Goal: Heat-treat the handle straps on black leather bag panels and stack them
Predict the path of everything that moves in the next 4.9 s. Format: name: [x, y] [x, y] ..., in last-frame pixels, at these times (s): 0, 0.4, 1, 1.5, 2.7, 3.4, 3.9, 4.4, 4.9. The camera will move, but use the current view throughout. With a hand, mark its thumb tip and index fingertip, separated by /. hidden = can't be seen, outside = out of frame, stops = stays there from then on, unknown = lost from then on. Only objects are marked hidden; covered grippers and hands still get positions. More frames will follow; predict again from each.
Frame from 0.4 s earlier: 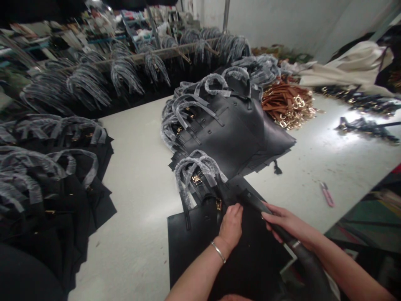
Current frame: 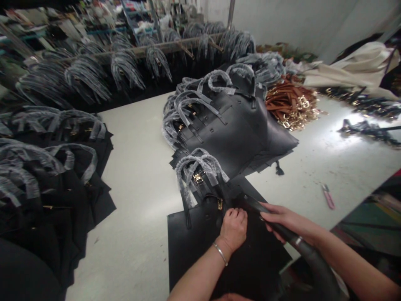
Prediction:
black hot-air nozzle with hose: [271, 219] [273, 219] [262, 193] [262, 189] [342, 274] [274, 249] [258, 231] [247, 206] [237, 234]
black leather bag panel with wrapped handle: [239, 249] [239, 249] [239, 249] [239, 249] [239, 249] [239, 249] [230, 253] [224, 240] [224, 240]
left hand: [245, 221]/[247, 212] [248, 225]/[248, 212] [248, 225]/[248, 212] [248, 226]/[248, 212] [264, 223]/[258, 203] [234, 228]/[237, 218] [208, 187]/[211, 184] [220, 229]/[221, 215] [232, 240]/[236, 231]
right hand: [261, 213]/[254, 204] [263, 215]/[257, 206] [253, 184]/[255, 188] [254, 182]/[257, 186] [333, 263]/[326, 250] [271, 253]/[264, 226] [251, 230]/[250, 211] [238, 204]/[240, 190] [227, 232]/[228, 215]

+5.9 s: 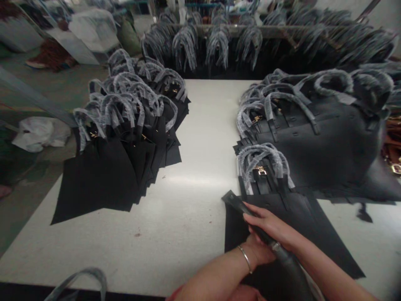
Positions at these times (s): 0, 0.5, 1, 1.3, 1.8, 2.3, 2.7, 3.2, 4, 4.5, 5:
black hot-air nozzle with hose: [254, 221] [249, 222] [259, 207] [298, 223] [300, 238] [309, 251] [310, 251] [303, 257] [310, 246] [315, 259] [317, 268]
black leather bag panel with wrapped handle: [276, 241] [276, 241] [276, 241] [276, 241] [278, 230] [279, 236] [285, 248] stops
right hand: [246, 216]/[244, 205] [242, 218]/[240, 207] [251, 203]/[251, 192] [296, 231]/[295, 217] [303, 251]/[295, 232] [317, 267]/[303, 242] [319, 268]/[305, 240] [312, 269]/[287, 238] [314, 251]/[292, 228] [317, 265]/[290, 245] [324, 274]/[296, 247]

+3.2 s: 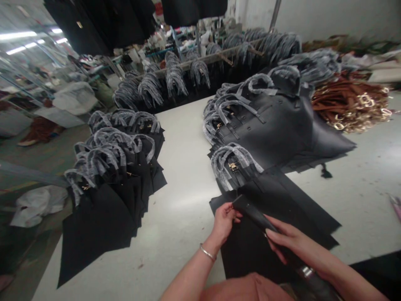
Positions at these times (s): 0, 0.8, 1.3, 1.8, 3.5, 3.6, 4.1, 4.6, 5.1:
black hot-air nozzle with hose: [266, 227] [266, 215] [270, 224] [275, 231] hidden [291, 245] [286, 222] [293, 228] [279, 227]
left hand: [239, 208]/[239, 206] [242, 214]/[241, 206] [240, 213]/[241, 207] [240, 214]/[244, 210] [242, 214]/[247, 214] [243, 214]/[247, 212] [244, 214]/[247, 211] [249, 218]/[249, 217] [247, 217]/[247, 213]
right hand: [267, 231]/[258, 216] [264, 217]/[256, 207] [268, 227]/[257, 221] [274, 232]/[264, 221] unknown

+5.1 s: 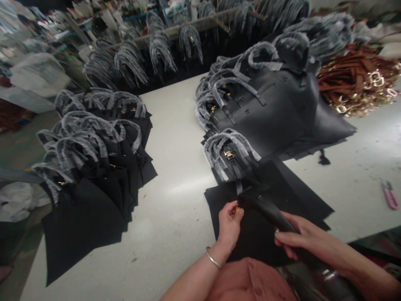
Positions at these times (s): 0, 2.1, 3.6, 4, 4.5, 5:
black hot-air nozzle with hose: [279, 222] hidden [298, 199] [286, 190] [264, 202] [343, 188]
black leather bag panel with wrapped handle: [261, 212] [289, 245] [268, 214] stops
left hand: [243, 210]/[244, 205] [287, 163]/[272, 182] [273, 217]/[271, 204] [273, 216]/[270, 203] [270, 220]/[271, 218] [283, 225]/[282, 210]

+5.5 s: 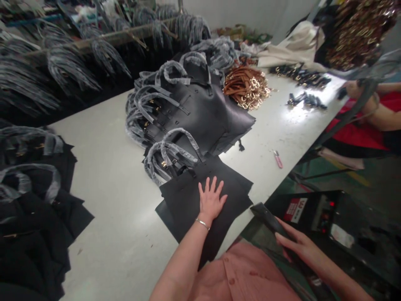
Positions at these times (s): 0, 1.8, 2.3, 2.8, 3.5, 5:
black hot-air nozzle with hose: [279, 230] [236, 194] [217, 186] [210, 183] [219, 170] [183, 201]
black leather bag panel with wrapped handle: [204, 205] [179, 233] [111, 298] stops
left hand: [226, 196]/[224, 182] [130, 223]/[110, 218] [171, 215]/[169, 205] [202, 209]/[195, 196] unknown
right hand: [275, 231]/[272, 216] [235, 200]/[233, 187] [212, 189]/[210, 177] [201, 185]/[201, 174] [208, 166]/[209, 163] [176, 207]/[176, 196]

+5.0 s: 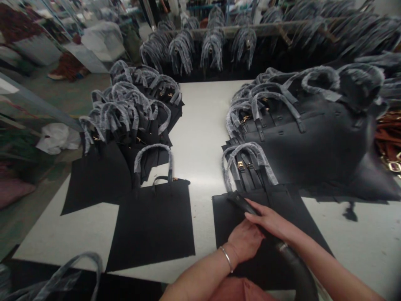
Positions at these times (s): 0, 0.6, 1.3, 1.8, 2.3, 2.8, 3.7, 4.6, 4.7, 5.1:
black hot-air nozzle with hose: [253, 212] [231, 211] [228, 210] [245, 214] [233, 214] [232, 215] [230, 210] [243, 216] [241, 218] [233, 217]
left hand: [263, 240]/[264, 234] [261, 240]/[263, 235] [261, 240]/[262, 236] [216, 203]/[213, 197] [215, 205]/[215, 203] [217, 206]/[215, 203] [217, 204]/[216, 202] [215, 196]/[217, 196] [215, 197]/[217, 198] [215, 195]/[214, 199]
right hand: [246, 213]/[242, 200] [224, 211]/[222, 197] [221, 208]/[223, 197] [237, 216]/[243, 202] [226, 219]/[227, 202] [226, 215]/[228, 200] [226, 210]/[225, 195] [241, 221]/[238, 202] [239, 223]/[236, 204] [230, 221]/[227, 204]

